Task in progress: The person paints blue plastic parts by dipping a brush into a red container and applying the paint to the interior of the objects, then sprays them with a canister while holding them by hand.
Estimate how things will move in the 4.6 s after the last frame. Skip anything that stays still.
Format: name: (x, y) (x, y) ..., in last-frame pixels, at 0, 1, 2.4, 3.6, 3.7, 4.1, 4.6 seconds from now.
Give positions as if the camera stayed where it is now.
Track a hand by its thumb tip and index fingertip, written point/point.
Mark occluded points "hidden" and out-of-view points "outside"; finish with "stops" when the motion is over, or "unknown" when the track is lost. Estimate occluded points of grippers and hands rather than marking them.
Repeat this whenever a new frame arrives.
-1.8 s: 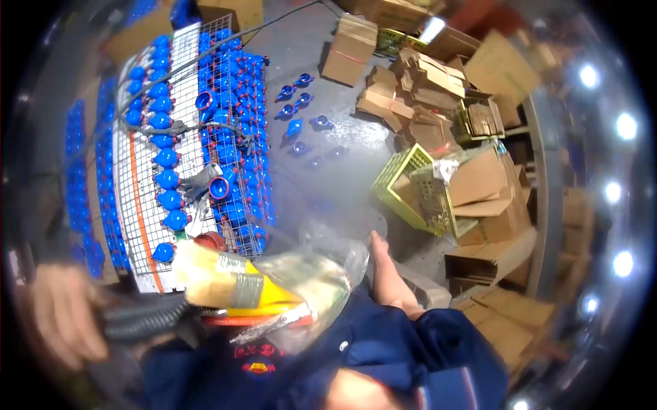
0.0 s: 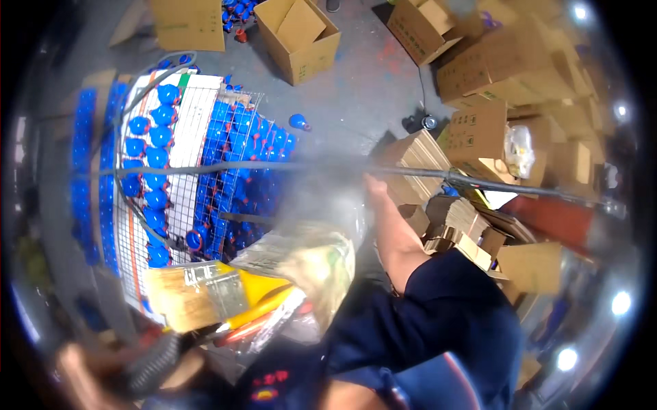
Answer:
work light stand with bagged paintbrushes attached: (257, 292) (348, 141) (388, 157) stops
gray corrugated power cable: (257, 166) (257, 166) (257, 166) (215, 272) (223, 263) (255, 130) (237, 131)
right hand: (363, 173)/(370, 178) (349, 162)/(352, 161) unknown

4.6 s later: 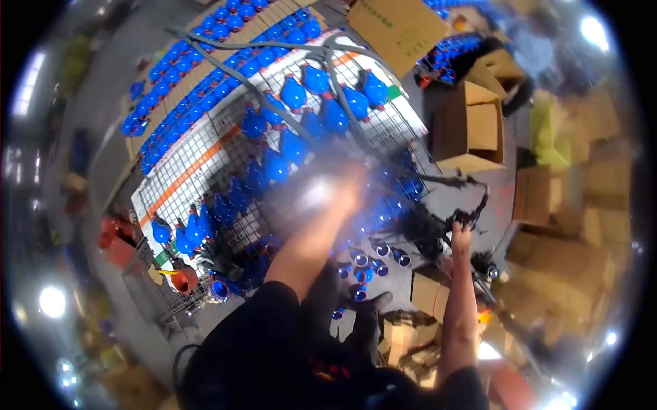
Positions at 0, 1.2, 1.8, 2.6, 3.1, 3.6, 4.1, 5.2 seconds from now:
gray corrugated power cable: (380, 169) (397, 101) (429, 81) (398, 97) (398, 97) (335, 73) (391, 64) (469, 192)
left hand: (354, 168)/(356, 164) (389, 83)/(376, 70) (389, 18)/(387, 18) (312, 130)/(312, 123) (330, 126)/(330, 120) (312, 53)/(308, 54) (360, 13)/(356, 17) (289, 306)/(290, 289)
right hand: (453, 221)/(454, 222) (484, 154)/(496, 146) (546, 146)/(544, 148) (429, 194)/(436, 184) (402, 174)/(410, 163) (398, 155)/(408, 140) (396, 160)/(405, 144) (408, 148)/(417, 138)

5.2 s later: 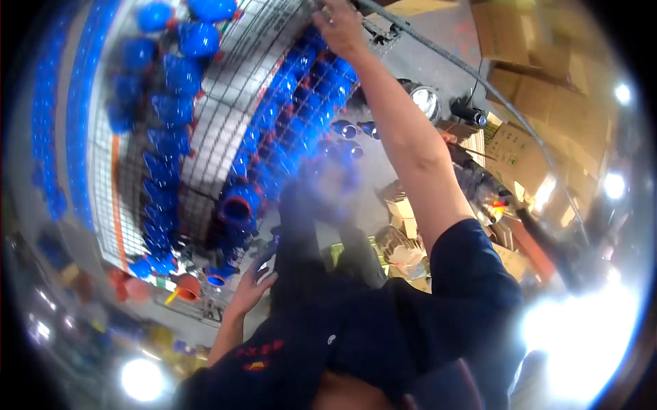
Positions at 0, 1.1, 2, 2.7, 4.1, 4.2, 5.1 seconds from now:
blue housing with red rims: hidden (174, 271) (174, 271) (174, 271) (183, 266) (186, 263) (182, 273)
left hand: (276, 278)/(267, 253) (340, 329)/(350, 319) (291, 339)/(286, 332) (236, 317)/(237, 310) (186, 268)/(191, 264) (189, 267)/(196, 261) (189, 279)/(185, 280)
right hand: (315, 15)/outside (395, 280)/(393, 263) (353, 317)/(354, 307) (315, 336)/(319, 334) (291, 336)/(295, 334) (295, 336)/(298, 335) (301, 346)/(303, 344)

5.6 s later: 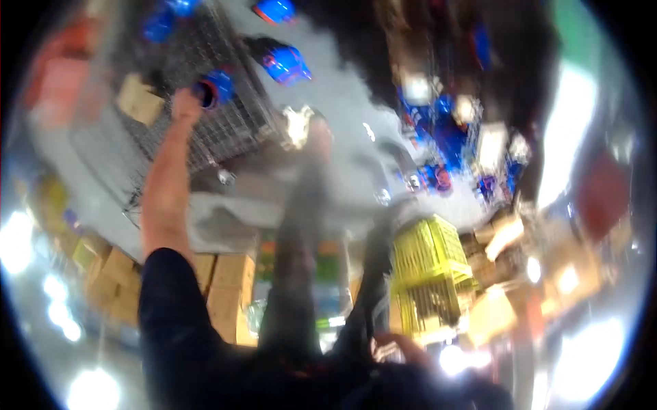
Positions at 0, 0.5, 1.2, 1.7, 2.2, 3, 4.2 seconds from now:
white spray can: (380, 187) (380, 187) (423, 278) (461, 361) (463, 370) (459, 379) (452, 374)
blue housing with red rims: (212, 90) (311, 167) (376, 218) (435, 276) (437, 272) (424, 274) (416, 266)
left hand: (200, 92)/(192, 94) (305, 179)/(300, 166) (366, 222)/(368, 214) (434, 282)/(430, 263) (432, 277)/(428, 267) (421, 280)/(420, 262) (409, 269)/(410, 249)
right hand: (369, 354)/(369, 354) (382, 241)/(384, 226) (425, 282)/(432, 252) (474, 347)/(476, 319) (477, 356)/(478, 322) (439, 371)/(472, 356) (428, 363)/(464, 353)

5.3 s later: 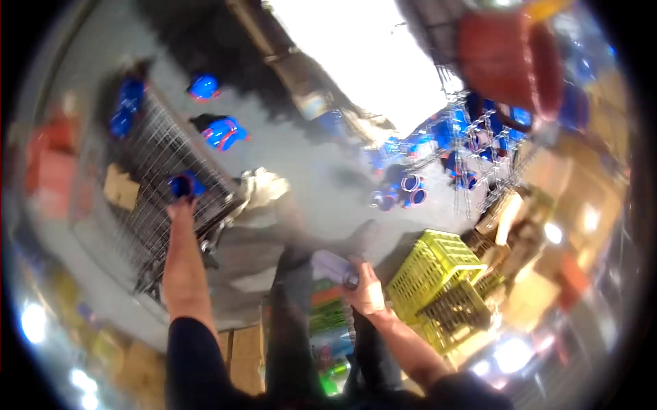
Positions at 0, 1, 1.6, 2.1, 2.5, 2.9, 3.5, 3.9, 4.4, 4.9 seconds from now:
white spray can: (335, 269) (425, 289) (461, 249) (448, 215) (463, 216) stops
red paint pot with yellow brush: (510, 64) (439, 21) (506, 204) (442, 131) (434, 136) stops
blue housing with red rims: (411, 183) (411, 183) (411, 183) (411, 183) (411, 183) (411, 183) (397, 168) (420, 191) (405, 178) (406, 173)
left hand: (183, 194)/(185, 195) (480, 83)/(449, 77) (500, 234)/(491, 223) (436, 144)/(429, 145) (418, 135)/(411, 134) (398, 166)/(391, 155) (382, 155)/(374, 154) (395, 180)/(408, 172) (379, 189)/(386, 181) (393, 182)/(394, 180)
right hand: (341, 287)/(354, 259) (426, 297)/(443, 274) (464, 258)/(475, 249) (448, 222)/(459, 218) (464, 214)/(474, 210) (415, 194)/(418, 186) (416, 191)/(415, 185) (420, 194)/(425, 188) (408, 202)/(413, 200) (412, 196)/(413, 195)

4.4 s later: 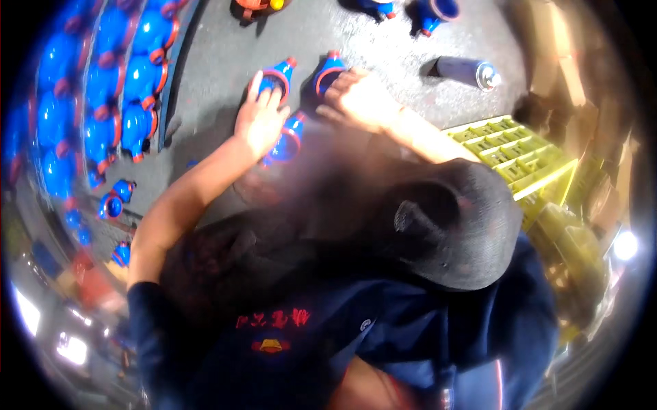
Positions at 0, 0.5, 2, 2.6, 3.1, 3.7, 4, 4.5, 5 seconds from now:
blue housing with red rims: (273, 84) (268, 71) hidden hidden hidden hidden hidden hidden hidden
blue housing with red rims: (331, 79) (342, 68) hidden hidden hidden hidden hidden hidden hidden
blue housing with red rims: (286, 141) (282, 122) outside hidden hidden hidden hidden hidden hidden
left hand: (277, 125)/(282, 106) (288, 100)/(295, 93) outside unknown
right hand: (326, 110)/(339, 99) (339, 94)/(346, 90) unknown

